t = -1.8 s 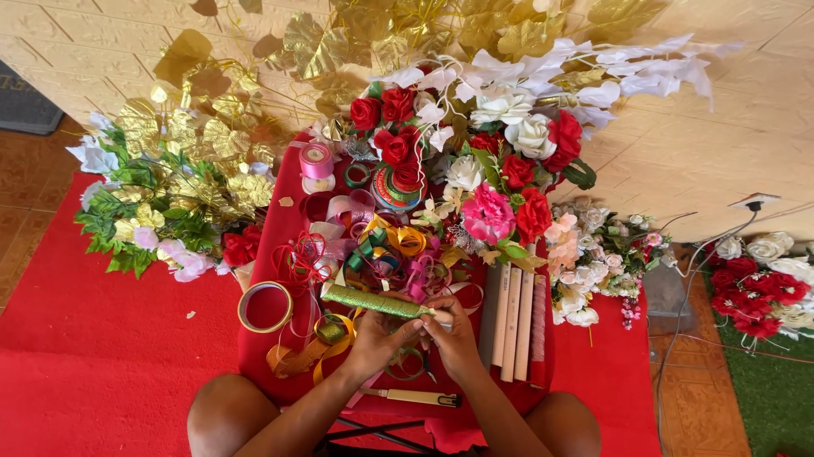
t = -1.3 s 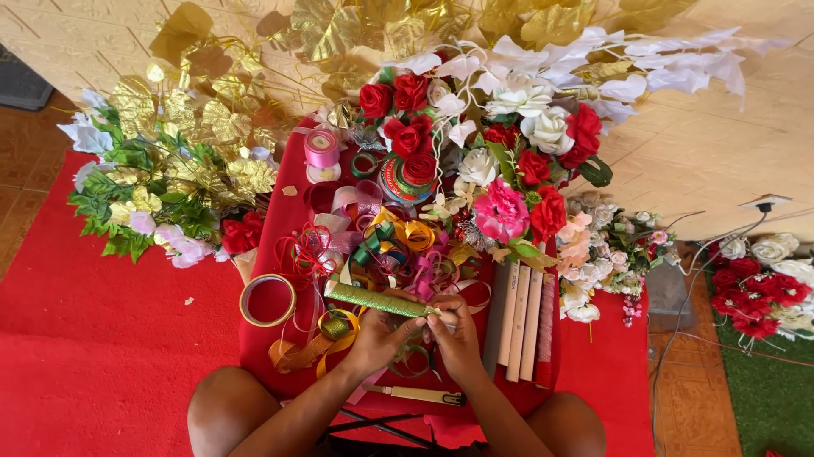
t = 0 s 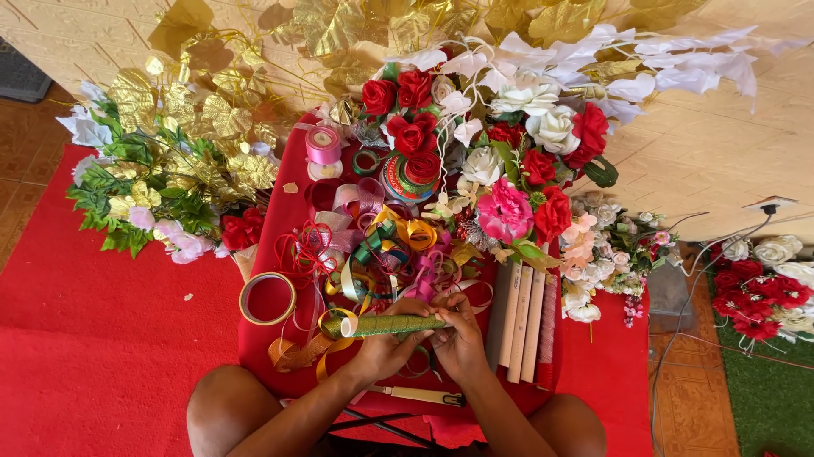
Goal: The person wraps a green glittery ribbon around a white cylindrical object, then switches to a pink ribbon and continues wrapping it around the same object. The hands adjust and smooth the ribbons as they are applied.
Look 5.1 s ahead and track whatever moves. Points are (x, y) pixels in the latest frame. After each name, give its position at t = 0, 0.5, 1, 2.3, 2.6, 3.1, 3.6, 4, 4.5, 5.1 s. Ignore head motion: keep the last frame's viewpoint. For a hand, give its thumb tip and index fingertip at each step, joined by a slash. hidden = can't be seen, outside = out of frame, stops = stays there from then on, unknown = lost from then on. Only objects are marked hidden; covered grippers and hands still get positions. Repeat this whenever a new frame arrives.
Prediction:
tube wrapped in green glitter ribbon: (397, 325) (393, 321) (394, 322) (477, 348) (471, 349) (417, 383) (346, 375) (344, 378) (345, 376) (343, 371)
thin pale pink ribbon: hidden hidden hidden hidden hidden hidden hidden hidden (474, 361) (456, 361)
left hand: (429, 330)/(427, 316) (426, 328)/(423, 312) (424, 341)/(420, 321) (368, 379)/(370, 378) (370, 382)/(371, 376) (386, 428)/(379, 384) (345, 365)/(362, 357) (344, 368)/(360, 358) (347, 367)/(360, 356) (344, 366)/(356, 352)
right hand: (441, 310)/(450, 307) (444, 311)/(447, 302) (443, 323)/(452, 322) (465, 400)/(458, 388) (468, 402)/(457, 391) (425, 449)/(415, 421) (388, 414)/(389, 397) (388, 379)/(394, 349) (580, 419)/(566, 384) (497, 400)/(483, 361)

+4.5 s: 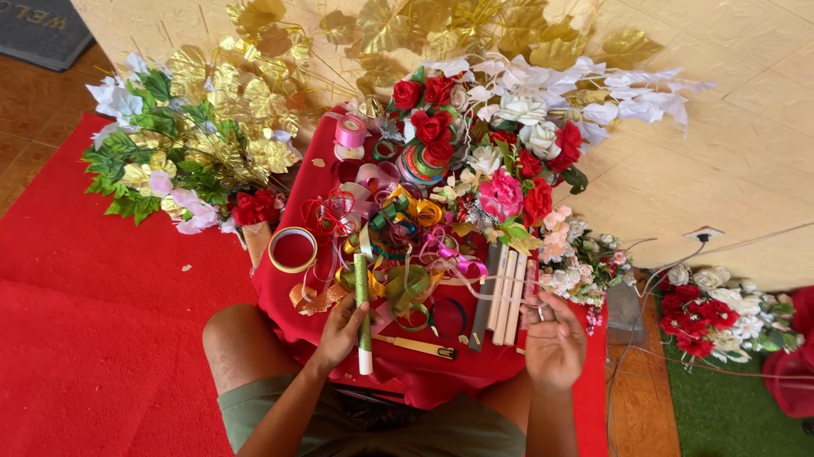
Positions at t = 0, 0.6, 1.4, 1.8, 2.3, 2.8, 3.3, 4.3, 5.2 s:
tube wrapped in green glitter ribbon: (362, 314) (359, 312) (382, 323) (404, 348) (411, 362) (413, 364) (402, 363) (400, 361) (397, 353)
thin pale pink ribbon: (481, 288) (463, 293) (421, 360) (440, 337) (439, 355) (440, 360) (451, 380) (453, 327) (449, 332)
left hand: (366, 304)/(375, 300) (362, 306)/(371, 298) (406, 326)/(401, 319) (426, 370)/(421, 356) (431, 383)/(425, 373) (434, 384)/(426, 373) (420, 371)/(420, 365) (423, 365)/(416, 351) (416, 374)/(409, 359)
right hand: (561, 327)/(552, 301) (496, 323)/(485, 295) (424, 386)/(412, 350) (435, 347)/(411, 351) (459, 339)/(447, 336) (455, 340)/(447, 336) (461, 342)/(452, 338) (429, 364)/(433, 363) (423, 373)/(421, 377)

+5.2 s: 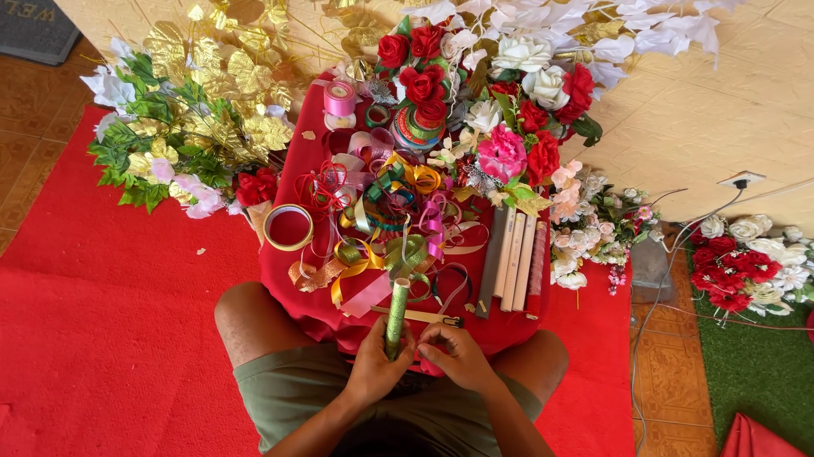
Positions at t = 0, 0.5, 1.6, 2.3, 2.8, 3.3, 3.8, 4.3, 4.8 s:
tube wrapped in green glitter ribbon: (394, 326) (394, 326) (416, 337) (417, 335) (362, 291) (357, 276) stops
thin pale pink ribbon: (448, 302) (446, 301) (442, 338) (441, 338) (437, 336) (446, 309) (461, 305) stops
curly magenta ribbon: (435, 226) (435, 226) (435, 226) (435, 226) (435, 226) (435, 226) (435, 226) (433, 226) (468, 230)
left hand: (414, 346)/(407, 331) (415, 344)/(408, 331) (418, 354)/(419, 337) (419, 353)/(417, 338) (359, 284)/(376, 273) (355, 276)/(368, 259) stops
right hand: (419, 345)/(419, 349) (419, 346)/(420, 351) (440, 312)/(441, 319) (443, 310)/(445, 314) (504, 284)/(506, 285) (512, 250)/(519, 256) (439, 255)/(445, 246) (431, 257)/(433, 246) (499, 257)/(509, 259)

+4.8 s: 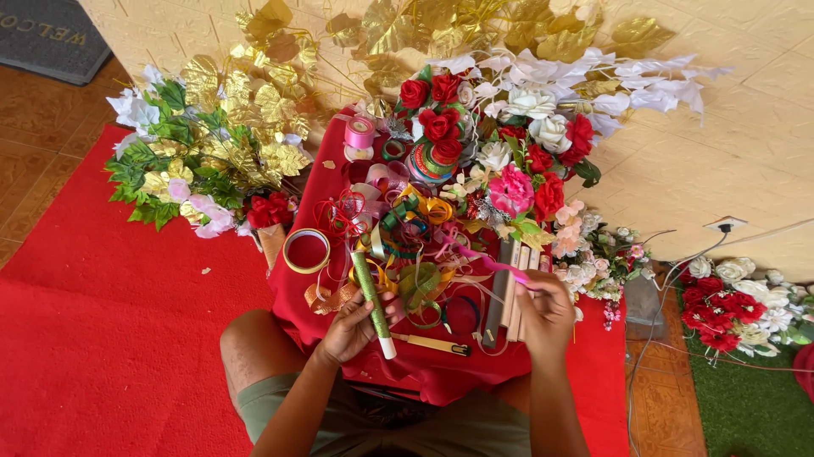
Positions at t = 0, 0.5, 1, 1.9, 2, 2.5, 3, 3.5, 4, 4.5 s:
tube wrapped in green glitter ribbon: (373, 303) (375, 304) (398, 300) (378, 273) (377, 274) (382, 275) (393, 315) (422, 338) (424, 347) (406, 336)
curly magenta ribbon: (485, 260) (535, 353) (513, 336) (518, 374) (513, 375) (418, 368) (443, 362) (451, 373) (450, 380) (434, 365)
left hand: (371, 304)/(381, 286) (375, 304)/(383, 287) (399, 301)/(408, 289) (367, 268)/(384, 247) (367, 268)/(384, 247) (371, 270)/(390, 251) (394, 317)/(402, 302) (439, 355)/(439, 332) (444, 364)/(443, 343) (432, 345)/(422, 330)
right hand: (517, 286)/(526, 289) (591, 338)/(602, 334) (545, 362)/(536, 330) (518, 366)/(507, 360) (509, 367)/(500, 365) (411, 347)/(406, 346) (452, 336)/(446, 335) (446, 355)/(453, 351) (442, 362)/(445, 354) (453, 356)/(451, 369)

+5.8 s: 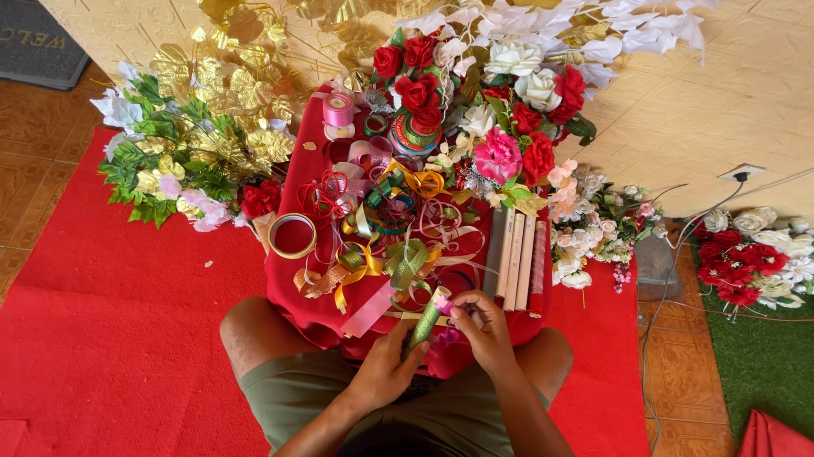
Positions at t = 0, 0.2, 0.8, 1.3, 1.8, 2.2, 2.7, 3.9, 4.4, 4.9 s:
tube wrapped in green glitter ribbon: (422, 330) (421, 330) (422, 336) (423, 350) (424, 336) (429, 327) (431, 317) (417, 330) (412, 350) (410, 365)
curly magenta ribbon: (446, 325) (446, 325) (444, 324) (441, 314) (439, 314) (443, 311) (439, 313) (435, 315) stops
left hand: (426, 344)/(427, 334) (428, 346)/(427, 332) (429, 348)/(429, 336) (431, 352)/(437, 339) (440, 350)/(409, 300) (434, 335)/(432, 305) (431, 334)/(435, 303) (428, 336)/(424, 291) (426, 341)/(422, 295) (426, 348)/(430, 301)
right hand: (453, 310)/(451, 308) (450, 307)/(450, 308) (446, 309)/(454, 315) (446, 309)/(454, 315) (444, 314)/(453, 318) (446, 313)/(454, 317) (444, 312)/(451, 316) (442, 315)/(443, 317) (439, 316)/(446, 325) (440, 323)/(445, 333)

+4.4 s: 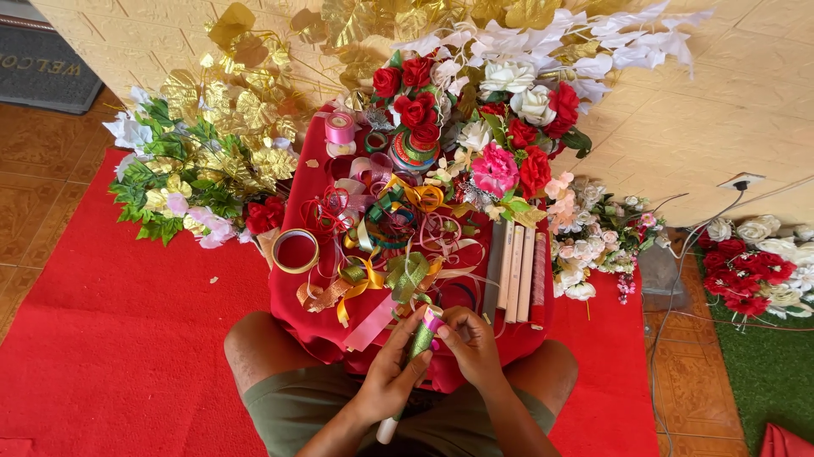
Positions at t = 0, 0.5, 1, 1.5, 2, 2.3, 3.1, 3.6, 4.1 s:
tube wrapped in green glitter ribbon: (413, 362) (411, 377) (412, 387) (414, 387) (436, 386) (439, 413) (437, 406) (431, 397) (409, 389)
curly magenta ribbon: (435, 325) (433, 329) (437, 343) (440, 346) (458, 366) (469, 375) (464, 359) (455, 353) (433, 341)
left hand: (427, 352)/(423, 307) (426, 359)/(431, 313) (425, 376)/(436, 323) (429, 376)/(438, 327) (448, 398)/(455, 347) (458, 409)/(467, 352) (447, 388)/(457, 337) (442, 380)/(454, 335) (424, 365)/(435, 326)
right hand: (440, 328)/(447, 336) (440, 334)/(446, 345) (444, 349)/(447, 356) (446, 348)/(440, 353) (461, 364)/(435, 359) (475, 377)/(445, 372) (476, 370)/(474, 386) (462, 358)/(462, 373) (439, 344)/(445, 359)

